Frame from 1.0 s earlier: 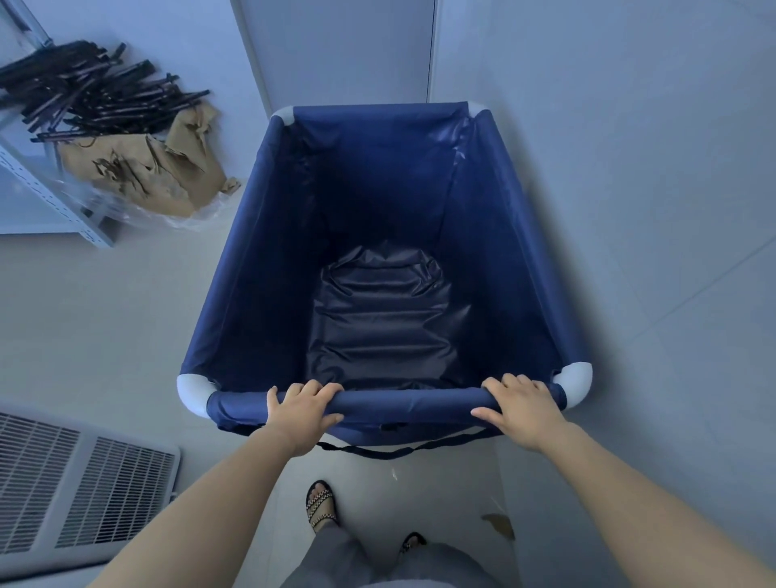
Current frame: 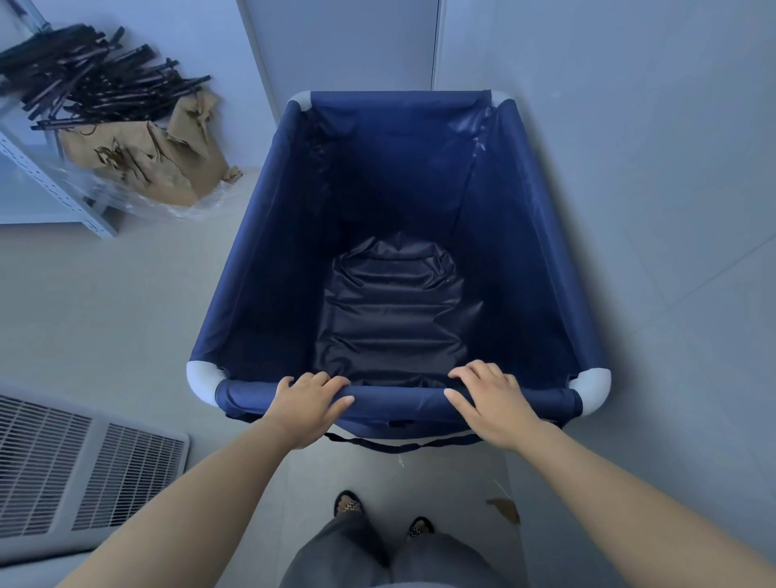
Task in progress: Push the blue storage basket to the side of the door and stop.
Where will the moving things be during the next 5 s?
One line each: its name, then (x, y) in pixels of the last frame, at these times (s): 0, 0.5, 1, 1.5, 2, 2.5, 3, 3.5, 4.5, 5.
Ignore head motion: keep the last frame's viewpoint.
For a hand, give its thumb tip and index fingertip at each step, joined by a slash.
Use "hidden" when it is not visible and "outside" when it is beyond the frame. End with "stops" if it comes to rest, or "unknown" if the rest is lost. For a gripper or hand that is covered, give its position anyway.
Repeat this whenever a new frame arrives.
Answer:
blue fabric storage basket: (399, 258) (387, 251) (383, 247) (385, 247) (383, 246) (381, 245) (380, 242) (385, 236) (404, 232) (403, 237)
left hand: (347, 394)/(346, 379) (349, 392)/(341, 387) (348, 396)/(334, 390) (347, 379)/(332, 388) (348, 384)/(334, 390) (346, 388)/(332, 391) (348, 383)/(335, 382) (352, 376)/(343, 372) (377, 379)/(364, 368) (377, 381)/(363, 371)
right hand: (448, 388)/(449, 374) (431, 383)/(449, 393) (436, 378)/(449, 394) (438, 375)/(449, 391) (437, 372)/(447, 388) (437, 373)/(448, 389) (437, 365)/(449, 380) (431, 359)/(445, 375) (440, 376)/(461, 373) (439, 377)/(461, 375)

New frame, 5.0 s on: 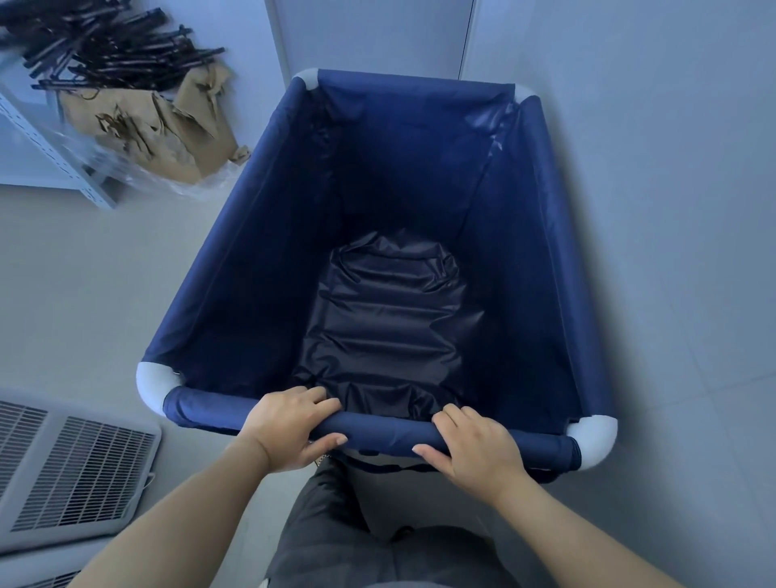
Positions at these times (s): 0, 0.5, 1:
left hand: (342, 436)/(331, 415) (344, 430)/(339, 407) (328, 424)/(332, 398)
right hand: (417, 440)/(445, 436) (417, 441)/(440, 426) (417, 444)/(435, 421)

